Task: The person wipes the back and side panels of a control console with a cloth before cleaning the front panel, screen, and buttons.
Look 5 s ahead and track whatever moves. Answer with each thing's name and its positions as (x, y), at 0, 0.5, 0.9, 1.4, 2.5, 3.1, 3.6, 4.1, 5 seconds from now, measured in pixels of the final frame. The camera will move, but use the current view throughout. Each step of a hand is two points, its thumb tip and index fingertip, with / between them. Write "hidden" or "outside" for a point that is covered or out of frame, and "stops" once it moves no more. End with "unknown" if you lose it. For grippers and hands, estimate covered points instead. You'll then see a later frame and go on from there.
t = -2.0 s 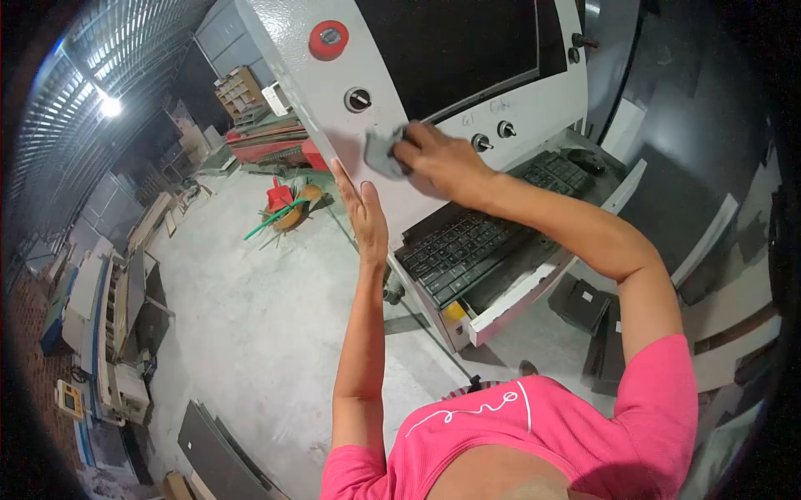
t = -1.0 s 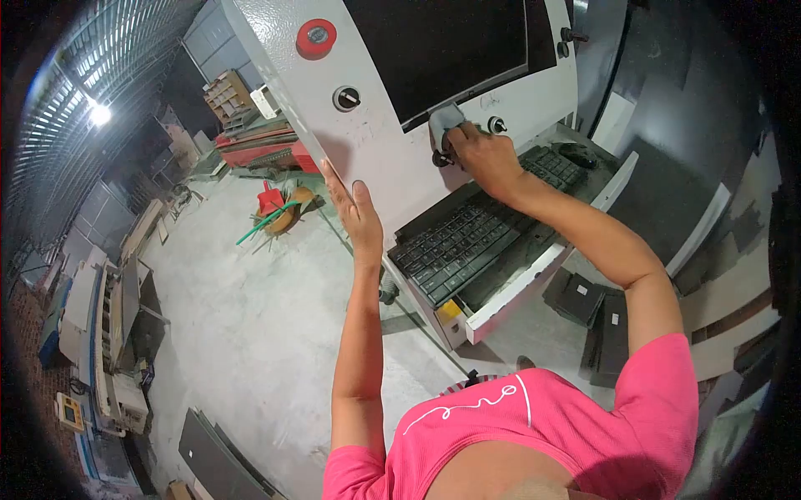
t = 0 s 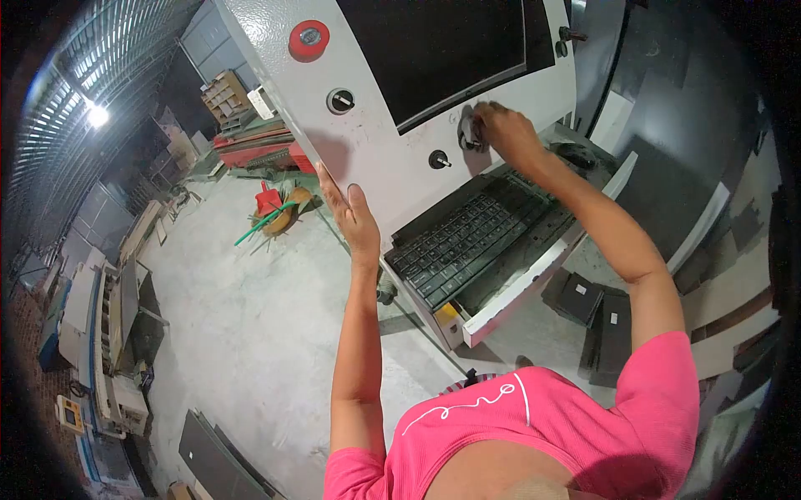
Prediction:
grey-blue cleaning cloth: (471, 127) (543, 142) (467, 106) (507, 143) (546, 125) (557, 110) (557, 104) (565, 48) (588, 131)
left hand: (351, 185)/(320, 168) (353, 185)/(320, 167) (350, 184)/(326, 166) (346, 194)/(335, 182) (333, 201)/(322, 202) (332, 204)/(323, 208) (338, 199)/(327, 204) (330, 209)/(320, 208) (349, 191)/(324, 175)
right hand: (484, 122)/(480, 112) (549, 142)/(546, 134) (484, 106)/(480, 94) (521, 146)/(512, 132) (552, 124)/(544, 118) (564, 116)/(561, 110) (566, 107)/(561, 97) (568, 64)/(565, 50) (590, 133)/(584, 113)

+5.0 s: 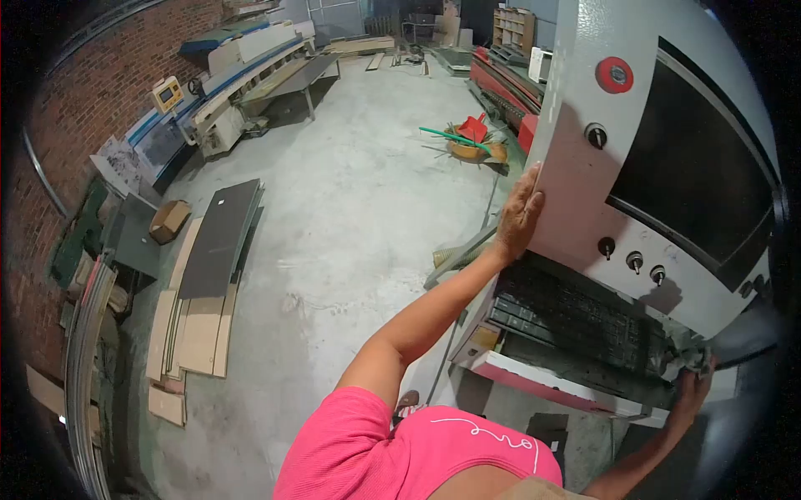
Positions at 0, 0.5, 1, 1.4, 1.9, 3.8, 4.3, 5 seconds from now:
grey-blue cleaning cloth: (695, 361) (614, 395) (554, 397) (426, 460) (490, 191) outside outside outside
left hand: (540, 194)/(537, 165) (535, 212)/(536, 180) (535, 411)/(587, 362) (415, 447)/(440, 456) (469, 188)/(500, 163) (550, 2)/outside (546, 11)/(545, 3) outside
right hand: (693, 364)/(707, 348) (612, 401)/(627, 395) (540, 404)/(565, 391) (417, 458)/(435, 452) (355, 424)/(371, 425) (406, 281)/(416, 286) (410, 279)/(419, 284) (408, 259)/(418, 265)

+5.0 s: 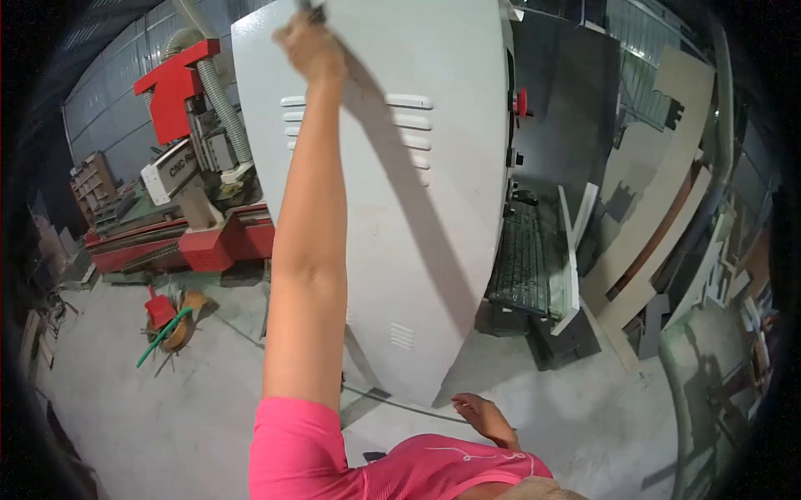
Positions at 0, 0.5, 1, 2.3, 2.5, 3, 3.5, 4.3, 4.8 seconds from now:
grey-blue cleaning cloth: (308, 10) (372, 53) outside (257, 35) (256, 31) (252, 21) (273, 144) (253, 171) (261, 194)
left hand: (319, 27)/(316, 20) (370, 82)/(369, 65) (330, 22)/(334, 11) (251, 50)/(251, 44) (249, 24)/(249, 18) (248, 38)/(249, 27) (267, 159)/(269, 147) (255, 185)/(250, 174) (267, 200)/(257, 191)
right hand: (459, 407)/(456, 399) (476, 422)/(473, 414) (411, 402)/(415, 394) (351, 396)/(356, 391) (339, 387)/(344, 383) (354, 74)/(334, 47) (349, 21)/outside (360, 21)/outside (359, 22)/outside

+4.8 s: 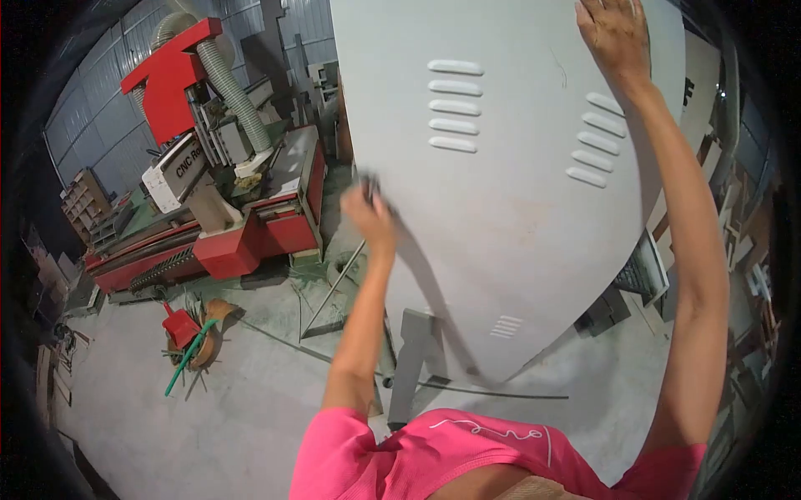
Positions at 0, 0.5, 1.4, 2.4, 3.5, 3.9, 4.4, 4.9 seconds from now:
grey-blue cleaning cloth: (368, 186) hidden hidden hidden (578, 124) (568, 40) outside outside
left hand: (377, 194)/(362, 183) (388, 96)/(379, 80) (384, 2)/outside outside (548, 142)/(561, 134) (545, 65)/(555, 54) (542, 1)/outside outside
right hand: (586, 10)/outside (596, 18)/outside (596, 20)/outside (597, 20)/outside (602, 22)/outside (603, 24)/outside (555, 43)/(551, 5) (601, 6)/outside

